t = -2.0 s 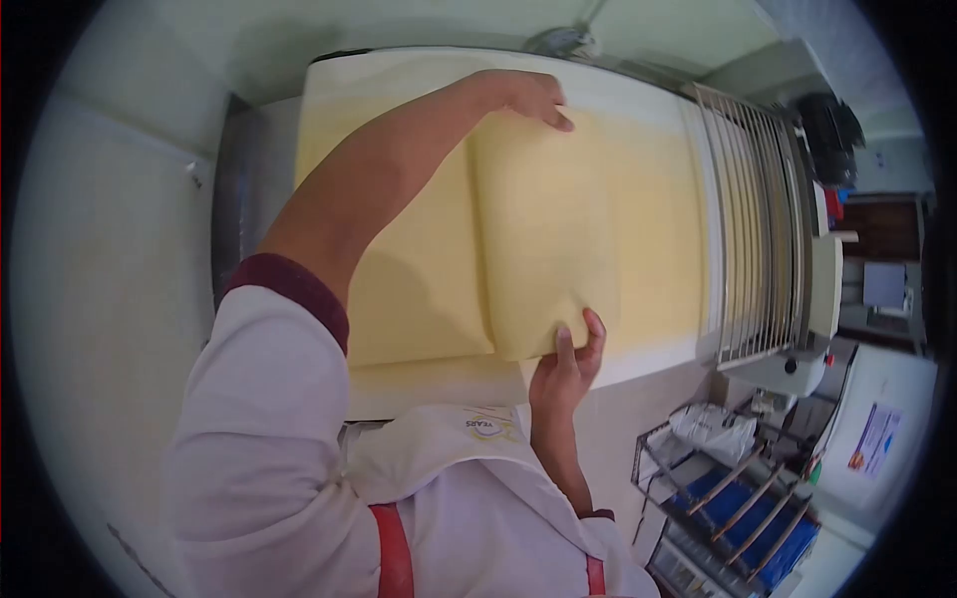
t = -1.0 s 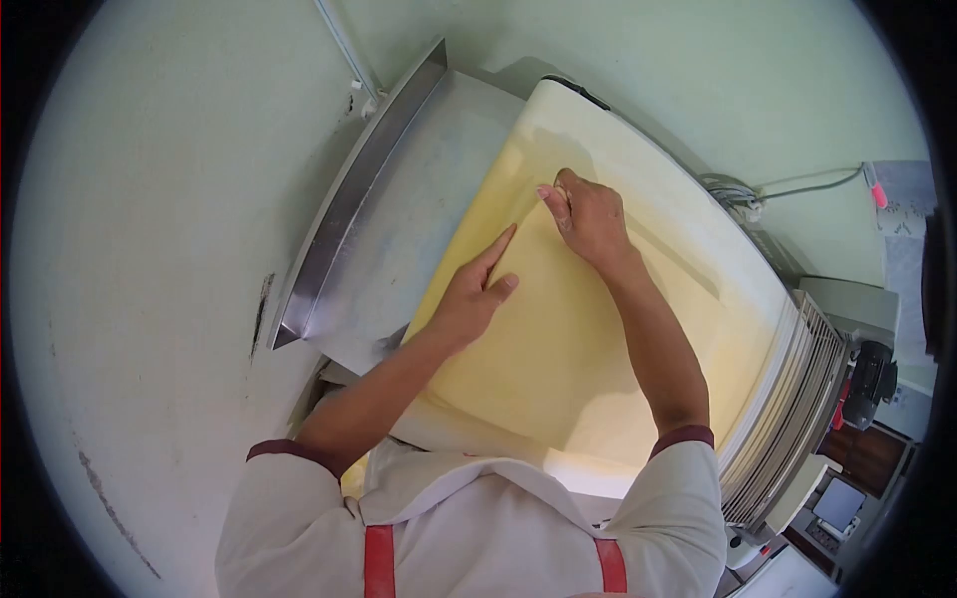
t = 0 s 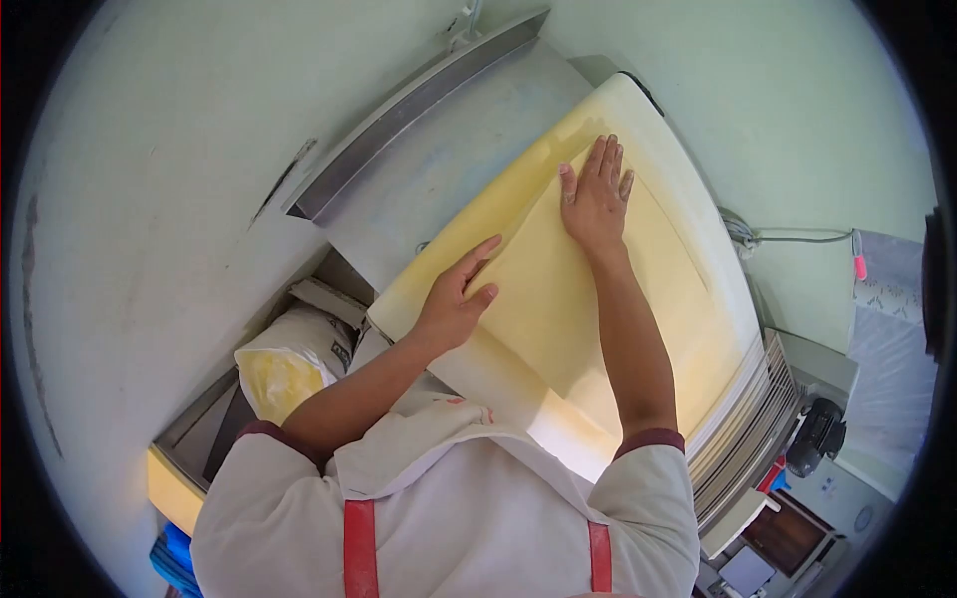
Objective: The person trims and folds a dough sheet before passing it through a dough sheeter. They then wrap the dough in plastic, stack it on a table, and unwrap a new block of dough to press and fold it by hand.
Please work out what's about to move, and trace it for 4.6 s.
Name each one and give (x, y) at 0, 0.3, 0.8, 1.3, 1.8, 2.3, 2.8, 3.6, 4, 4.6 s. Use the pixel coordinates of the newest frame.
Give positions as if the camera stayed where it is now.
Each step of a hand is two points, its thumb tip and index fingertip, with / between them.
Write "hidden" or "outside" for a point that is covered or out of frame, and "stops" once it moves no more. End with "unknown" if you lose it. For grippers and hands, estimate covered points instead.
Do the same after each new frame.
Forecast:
folded dough sheet: (591, 292) (583, 285) (587, 288) (568, 285) (570, 299) (527, 231) (596, 297) (477, 544) (424, 578) (360, 597)
left hand: (499, 291)/(497, 243) (517, 252)/(515, 213) (565, 299)/(584, 249) (553, 207)/(529, 177) (564, 243)/(552, 214) unknown
right hand: (563, 165)/(605, 141) (564, 163)/(607, 139) (576, 172)/(614, 145) (684, 369)/(685, 366) (671, 379)/(670, 365) (501, 426)/(500, 430) (522, 447)/(524, 444) (423, 561)/(416, 554) outside/(431, 593) outside

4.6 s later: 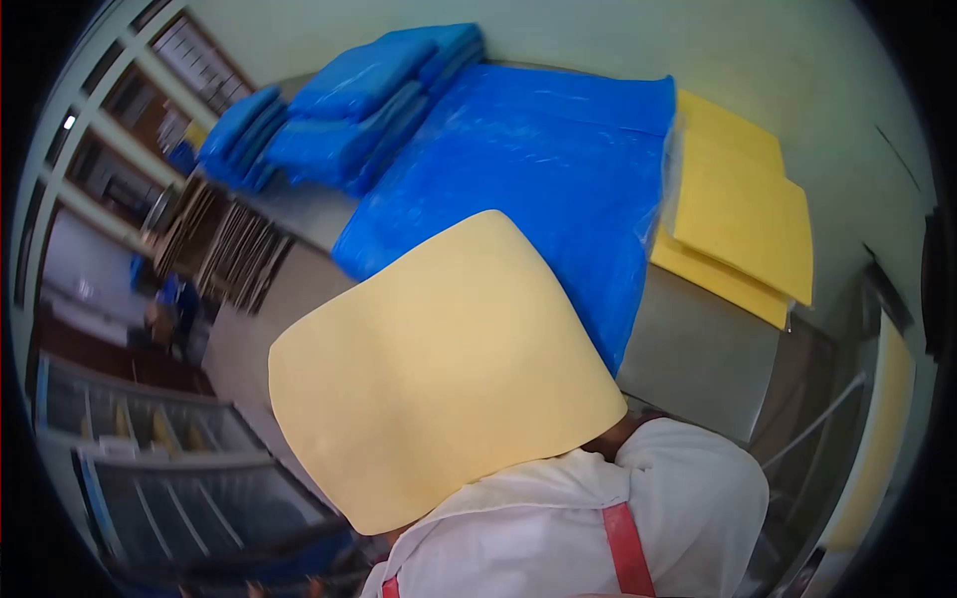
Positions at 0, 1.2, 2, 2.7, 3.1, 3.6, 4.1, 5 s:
folded dough sheet: (441, 371) hidden (502, 219) (511, 200) stops
blue plastic sheet: (531, 187) (531, 187) (531, 187) (476, 289) (462, 301) (489, 255) (488, 257) (495, 229)
right hand: (476, 394)/(474, 385) (626, 233)/(617, 220) (627, 284)/(634, 286) (603, 398)/(610, 408) (547, 385)/(551, 373) (608, 271)/(590, 271) (513, 177)/(518, 148) (433, 292)/(432, 277)

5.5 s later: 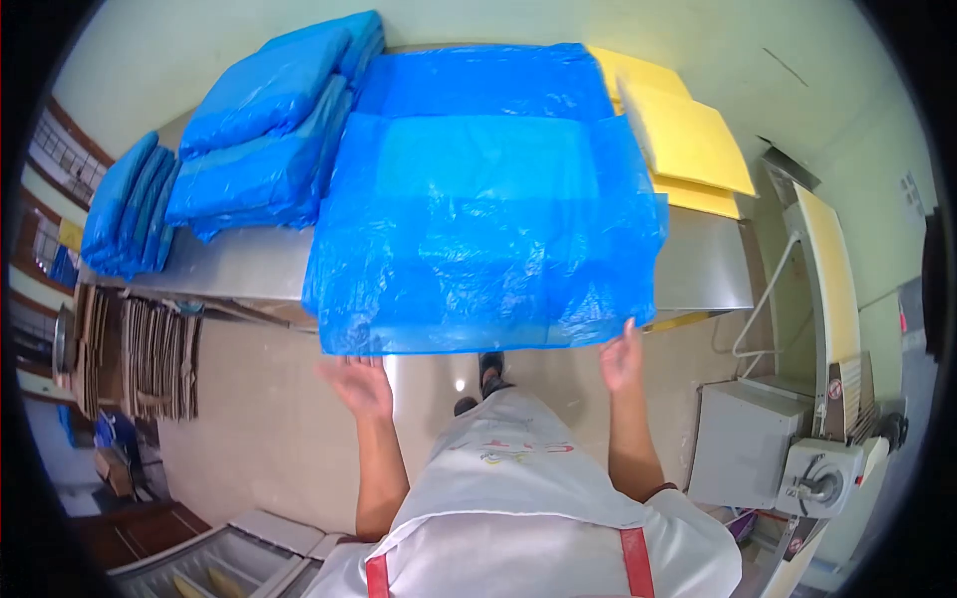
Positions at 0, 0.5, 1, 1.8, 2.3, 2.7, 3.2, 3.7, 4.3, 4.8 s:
folded dough sheet: (490, 164) (490, 164) (481, 172) (464, 165) (341, 197) (173, 381) (89, 324) (72, 196) (87, 180) (76, 204)
blue plastic sheet: (486, 232) (481, 214) (489, 208) (467, 209) (368, 229) (204, 388) (108, 329) (76, 213) (101, 196) (120, 222)
left hand: (318, 361)/(339, 328) (279, 323)/(272, 321) (477, 132)/(471, 128) (404, 176)/(400, 191) (280, 240)/(290, 222) (154, 423)/(152, 394) (82, 363)/(82, 350) (58, 207)/(66, 201) (83, 194)/(95, 192) (93, 274)/(96, 270)
right hand: (630, 319)/(622, 305) (719, 314)/(725, 309) (511, 131)/(513, 126) (576, 173)/(575, 177) (501, 182)/(520, 162) (258, 334)/(283, 280) (126, 285)/(142, 240) (92, 157)/(108, 144) (114, 165)/(138, 151) (137, 273)/(151, 257)

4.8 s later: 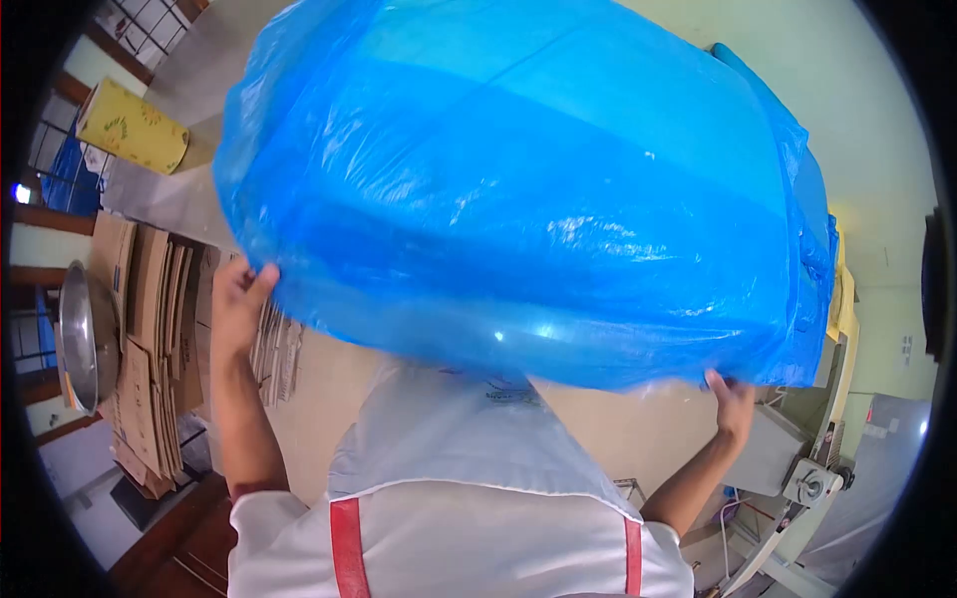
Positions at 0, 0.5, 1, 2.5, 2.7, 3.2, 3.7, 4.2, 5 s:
folded dough sheet: (568, 90) (568, 90) (571, 88) (709, 77) (602, 71) (586, 81) (583, 60) (617, 105) (641, 133)
blue plastic sheet: (531, 187) (513, 124) (519, 161) (687, 142) (581, 130) (578, 114) (564, 133) (592, 182) (602, 181)
stack of blue-wrapped dough: (568, 190) (568, 190) (568, 190) (568, 190) (568, 190) (568, 190) (568, 190) (568, 190) (518, 266)
left hand: (275, 275)/(274, 256) (531, 328)/(562, 302) (482, 377)/(508, 281) unknown
right hand: (709, 378)/(726, 354) (695, 36)/(694, 9) (580, 8)/(599, 16) unknown

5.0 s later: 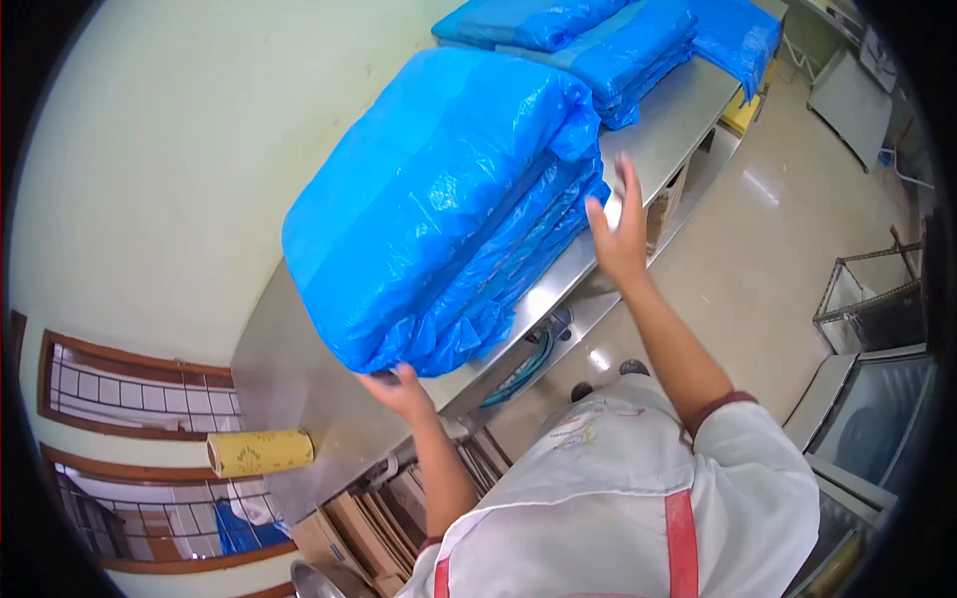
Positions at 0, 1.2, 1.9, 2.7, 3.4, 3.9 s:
folded dough sheet: (396, 164) (395, 127) (374, 54) (359, 60) hidden hidden
blue plastic sheet: (426, 194) (434, 155) (398, 74) (365, 70) (365, 70) hidden
stack of blue-wrapped dough: (493, 269) (463, 191) (428, 113) (401, 75) stops
left hand: (401, 366)/(354, 348) (467, 282)/(450, 270) (396, 167)/(385, 164) (414, 228)/(397, 225) (774, 68)/(771, 65) outside
right hand: (589, 201)/(622, 160) (496, 196)/(544, 172) (458, 90)/(485, 85) (702, 280)/(701, 270) (814, 149)/(813, 143) (843, 123)/(843, 123)

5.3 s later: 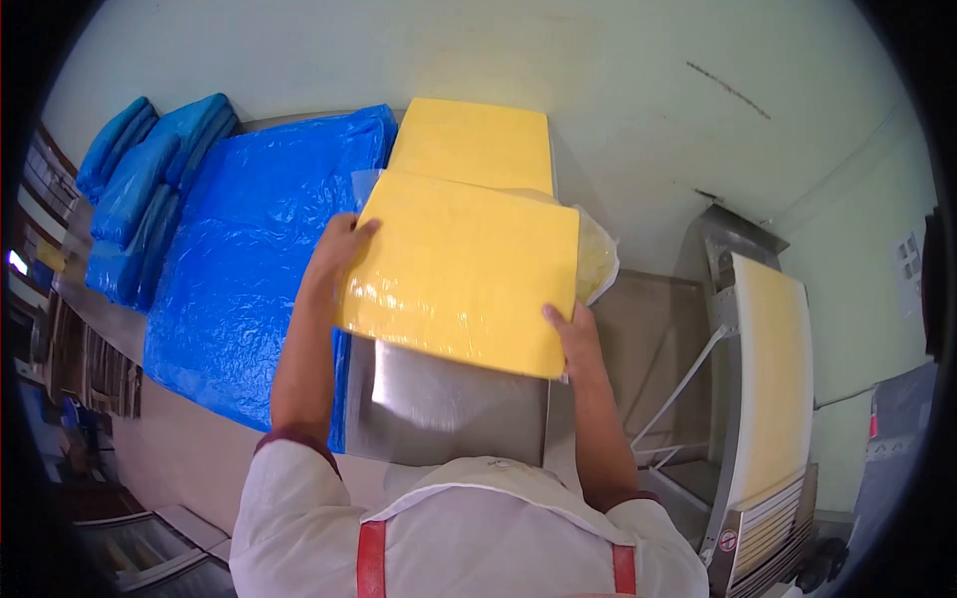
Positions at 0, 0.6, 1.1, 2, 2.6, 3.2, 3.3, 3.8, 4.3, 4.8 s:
yellow butter slab: (461, 274) (457, 399) (456, 390) (456, 390) (456, 390) hidden hidden hidden hidden hidden
dough block in clear plastic: (591, 254) (591, 254) (591, 254) (544, 261) (742, 408) (769, 417) (773, 417) (786, 422) (769, 430) (773, 424)
left hand: (378, 223)/(374, 231) (366, 380)/(363, 376) (361, 278)/(344, 258) (419, 186)/(452, 188) (746, 347)/(751, 356) (772, 360)/(765, 365) (773, 364)/(767, 365) (793, 447)/(793, 444) (798, 448)/(798, 440) (814, 444)/(809, 439)
right hand: (545, 307)/(546, 294) (533, 432)/(540, 417) (572, 322)/(581, 306) (628, 270)/(607, 252) (775, 443)/(772, 427) (765, 475)/(761, 474) (767, 480)/(764, 478) (804, 470)/(803, 469) (790, 458)/(792, 455) (790, 445)/(788, 444)

